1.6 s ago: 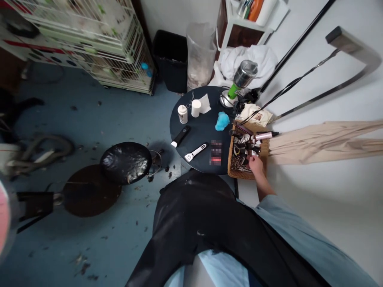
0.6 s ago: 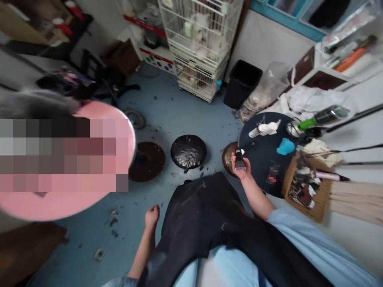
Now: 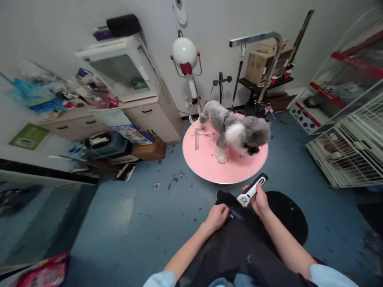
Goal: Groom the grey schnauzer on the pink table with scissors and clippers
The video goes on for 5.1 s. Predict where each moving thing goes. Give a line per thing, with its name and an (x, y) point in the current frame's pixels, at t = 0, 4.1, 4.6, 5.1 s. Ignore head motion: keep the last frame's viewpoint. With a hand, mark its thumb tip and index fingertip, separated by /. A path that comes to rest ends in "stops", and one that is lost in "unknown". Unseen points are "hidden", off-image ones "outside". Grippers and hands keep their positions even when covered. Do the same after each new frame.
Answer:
black and white hair clipper: (253, 190) hidden (190, 114) (187, 109)

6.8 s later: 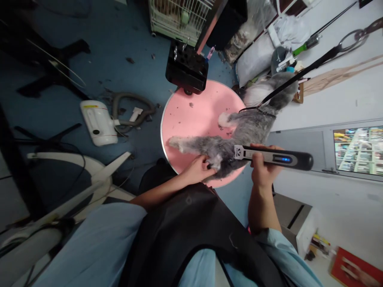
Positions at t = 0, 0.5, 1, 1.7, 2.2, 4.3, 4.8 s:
black and white hair clipper: (274, 157) (250, 156) (251, 148) (235, 140) (264, 118) hidden (261, 113)
left hand: (220, 169)/(217, 160) (225, 173)/(224, 176) (224, 175)/(219, 179) (227, 178)/(220, 182) (228, 180)/(220, 182) (216, 165)/(222, 154) (219, 167)/(221, 155)
right hand: (256, 152)/(268, 150) (230, 156)/(240, 147) (236, 146)/(242, 142) (223, 142)/(228, 139) (246, 118)/(250, 119) unknown

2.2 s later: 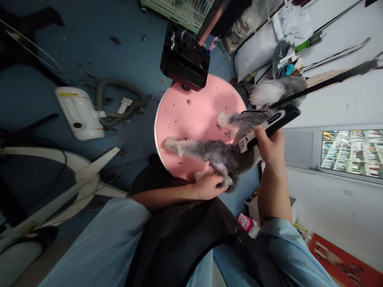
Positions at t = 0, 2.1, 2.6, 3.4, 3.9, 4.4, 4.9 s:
black and white hair clipper: (269, 128) hidden (264, 119) (265, 107) (243, 111) (236, 118) (243, 118)
left hand: (226, 186)/(218, 189) (215, 172)/(221, 159) (218, 174)/(220, 161) (220, 174)/(219, 161) (223, 173)/(223, 159) stops

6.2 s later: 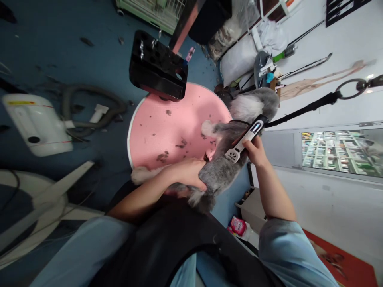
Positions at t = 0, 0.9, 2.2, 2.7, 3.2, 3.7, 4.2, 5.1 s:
black and white hair clipper: (247, 138) (238, 126) (239, 158) (277, 147) (270, 143) (266, 140) (259, 141) (244, 165)
left hand: (204, 190)/(203, 174) (205, 191)/(203, 173) (200, 187)/(202, 174) (219, 159)/(201, 162) (239, 142)/(221, 143) (247, 131)/(236, 124) (245, 125)/(231, 121) (243, 133)/(229, 121)
right hand: (240, 137)/(241, 137) (229, 125)/(235, 126) (231, 158)/(231, 153) (274, 143)/(270, 144) (265, 142)/(259, 140) (267, 139)/(258, 137) (256, 143)/(252, 141) (240, 166)/(237, 162)

